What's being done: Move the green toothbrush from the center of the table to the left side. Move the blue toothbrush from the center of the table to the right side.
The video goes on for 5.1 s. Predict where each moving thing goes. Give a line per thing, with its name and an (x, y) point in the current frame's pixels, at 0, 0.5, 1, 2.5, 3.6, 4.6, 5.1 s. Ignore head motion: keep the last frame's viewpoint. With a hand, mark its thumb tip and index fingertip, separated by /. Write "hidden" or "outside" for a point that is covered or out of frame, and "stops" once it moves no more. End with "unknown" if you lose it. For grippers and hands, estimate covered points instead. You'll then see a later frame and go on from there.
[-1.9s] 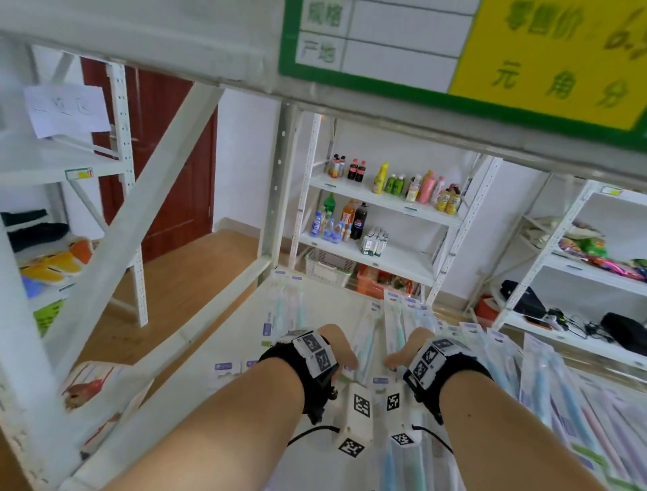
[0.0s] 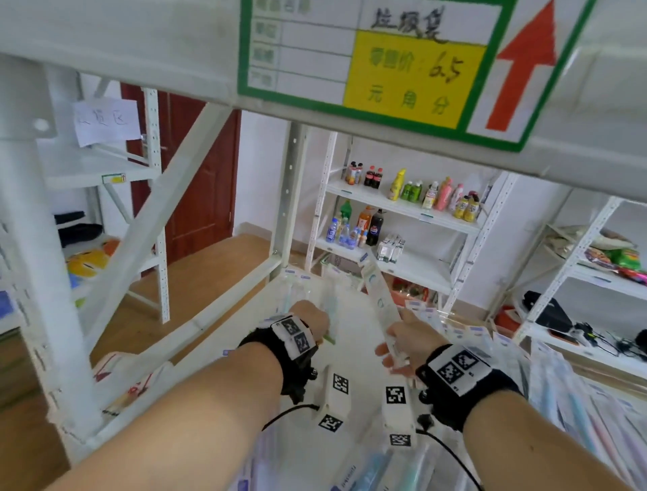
packaged green toothbrush: (382, 304) (337, 309) (327, 321) stops
packaged blue toothbrush: hidden (353, 472) (353, 472) outside (405, 479) outside outside
right hand: (390, 328)/(385, 315) (329, 336)/(348, 326) (365, 342)/(362, 326) outside outside outside outside

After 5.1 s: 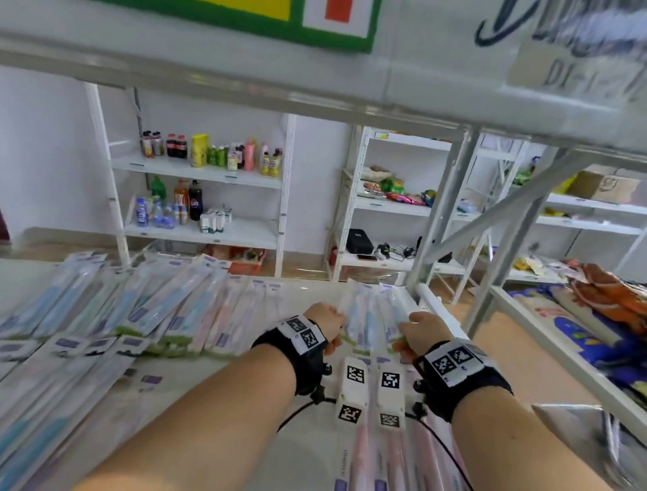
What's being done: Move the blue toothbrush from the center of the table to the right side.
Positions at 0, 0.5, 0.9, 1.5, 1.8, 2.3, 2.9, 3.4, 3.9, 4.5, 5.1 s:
packaged blue toothbrush: (391, 316) (379, 310) (379, 310) (379, 310) (379, 310) (379, 310) (379, 310) (379, 310) (379, 310) hidden hidden
packaged purple toothbrush: (251, 316) (251, 316) (251, 316) (256, 322) (250, 326) (251, 376) (211, 395) (191, 408) outside outside outside
packaged purple toothbrush: (272, 307) (272, 307) (272, 307) (276, 325) (289, 335) (273, 377) (245, 418) (235, 437) (41, 419) outside outside
left hand: (341, 321)/(345, 324) (322, 333)/(326, 327) (244, 332)/(251, 318) (245, 366)/(236, 360) (242, 377)/(231, 342) (229, 404)/(220, 413) (192, 439)/(207, 435) (180, 438)/(195, 433) (23, 424)/(16, 439) outside outside
right hand: (402, 324)/(407, 313) (378, 329)/(376, 317) (288, 331)/(301, 333) (280, 361)/(303, 351) (291, 367)/(319, 358) (282, 417)/(276, 430) (259, 444)/(274, 428) (258, 457)/(268, 432) (139, 416)/(142, 412) outside outside

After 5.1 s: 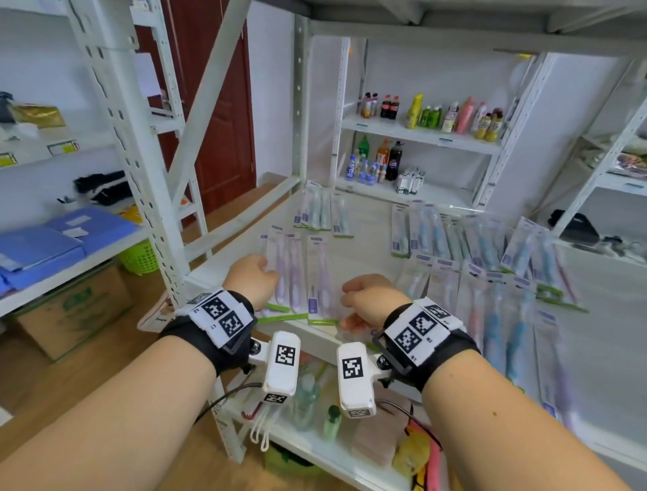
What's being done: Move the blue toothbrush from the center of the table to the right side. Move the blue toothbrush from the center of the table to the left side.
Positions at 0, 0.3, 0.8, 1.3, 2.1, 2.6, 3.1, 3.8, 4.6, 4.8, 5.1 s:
packaged green toothbrush: (396, 315) (396, 315) (410, 301) (398, 286) (367, 242) (343, 219) (328, 221) (324, 214) (308, 210) (313, 209) (322, 203)
packaged green toothbrush: (400, 230) (400, 230) (400, 230) (400, 230) (400, 230) (400, 230) (397, 216) (385, 217) (357, 215) (345, 214) (339, 208)
left hand: (273, 273)/(275, 267) (363, 296)/(353, 282) (406, 337)/(394, 322) (395, 302)/(391, 303) (362, 252)/(365, 258) (331, 231)/(336, 236) (319, 223)/(322, 227) (316, 216)/(321, 218) (297, 215)/(302, 214) (304, 212)/(308, 213) (312, 212)/(315, 211)
right hand: (345, 300)/(342, 289) (411, 297)/(403, 286) (510, 327)/(501, 315) (596, 351)/(584, 348) (533, 285)/(525, 285) (400, 231)/(402, 229) (384, 238)/(392, 231) (385, 244)/(395, 239) (365, 227)/(367, 226) (357, 234)/(359, 228) (372, 224)/(367, 220)

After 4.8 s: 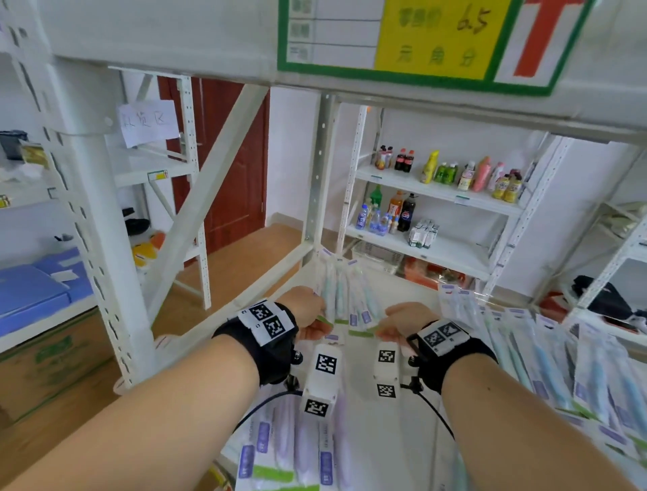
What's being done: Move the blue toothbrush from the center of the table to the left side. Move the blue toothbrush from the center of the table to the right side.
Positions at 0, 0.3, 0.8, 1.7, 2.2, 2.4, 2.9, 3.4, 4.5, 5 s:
packaged green toothbrush: (329, 292) (339, 283) (339, 283) (339, 283) (339, 283) (339, 283) hidden hidden hidden hidden
packaged green toothbrush: (452, 486) (452, 486) (452, 486) (460, 453) (458, 467) (434, 443) (448, 437) (507, 438) (467, 395) (456, 403)
left hand: (319, 308)/(324, 307) (329, 304)/(333, 306) (372, 309)/(377, 307) outside/(439, 471) outside (447, 478)/(417, 485) (458, 481)/(432, 486) (527, 461)/(506, 462) (479, 430)/(474, 438) (465, 432)/(469, 444)
right hand: (382, 333)/(383, 320) (402, 326)/(397, 321) (513, 353)/(506, 348) outside outside outside outside outside outside outside

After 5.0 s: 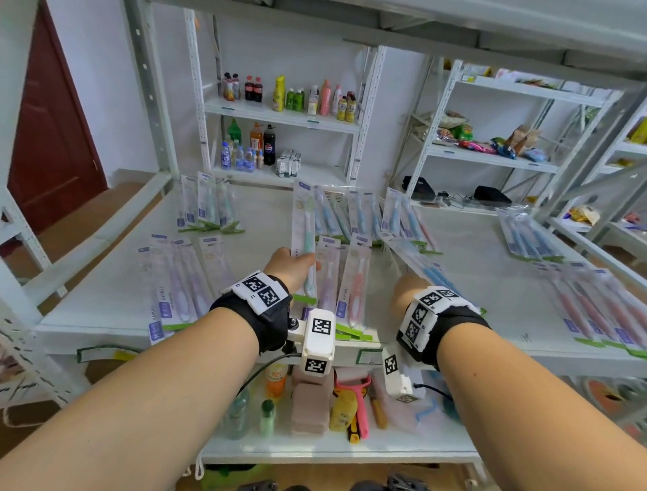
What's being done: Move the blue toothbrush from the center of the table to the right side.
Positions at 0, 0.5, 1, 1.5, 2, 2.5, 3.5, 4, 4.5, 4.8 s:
packaged green toothbrush: (305, 241) (317, 234) (292, 215) (219, 203) (205, 192) stops
packaged green toothbrush: (386, 270) (398, 242) (340, 205) (269, 204) (245, 207) stops
packaged blue toothbrush: hidden hidden hidden hidden hidden (357, 201) (386, 181) (418, 183) (362, 195) (373, 201)
left hand: (313, 256)/(316, 261) (322, 245)/(327, 251) (293, 226)/(296, 223) (208, 218)/(223, 223) (204, 207)/(209, 204) (208, 194)/(205, 188) (323, 227)/(306, 227) (309, 223)/(299, 227) (306, 215)/(309, 216) (316, 213)/(324, 220)
right hand: (398, 314)/(402, 290) (398, 248)/(396, 246) (335, 229)/(338, 225) (280, 215)/(280, 220) (263, 233)/(261, 224) (325, 218)/(336, 218) (378, 189)/(374, 195) (404, 182)/(405, 188) (363, 200)/(360, 209) (376, 210)/(373, 218)

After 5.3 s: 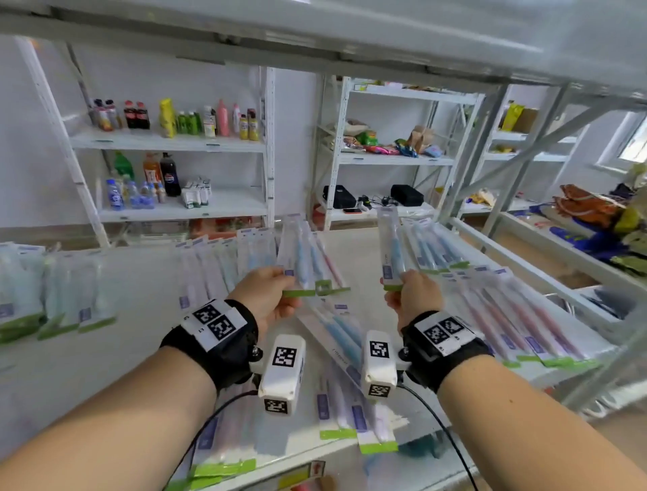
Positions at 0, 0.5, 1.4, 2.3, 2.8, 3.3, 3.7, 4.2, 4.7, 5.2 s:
packaged blue toothbrush: (298, 255) (386, 251) (404, 251) stops
packaged blue toothbrush: (392, 248) (450, 244) (436, 241) (436, 241) (436, 241) (436, 241) (436, 241) (436, 241) hidden hidden
packaged blue toothbrush: (334, 339) (334, 339) (334, 339) (334, 339) (342, 339) (321, 336) (319, 334) (310, 333) (368, 263) (409, 245)
packaged blue toothbrush: (349, 329) (349, 329) (349, 329) (349, 329) (355, 330) (357, 331) (359, 317) (368, 307) (446, 240) (456, 238)
left hand: (291, 278)/(296, 276) (388, 268)/(392, 264) (409, 261)/(404, 258) (319, 313)/(298, 313) (343, 336)/(337, 348) (307, 331)/(320, 334) (301, 329)/(315, 332) (295, 330)/(308, 332) (358, 253)/(366, 269) (398, 241)/(405, 253)
right hand: (403, 278)/(389, 275) (465, 245)/(464, 255) (460, 255)/(450, 252) (366, 324)/(366, 321) (365, 344)/(364, 334) (372, 344)/(368, 341) (376, 338)/(369, 336) (381, 332)/(373, 327) (446, 256)/(447, 261) (455, 247)/(463, 245)

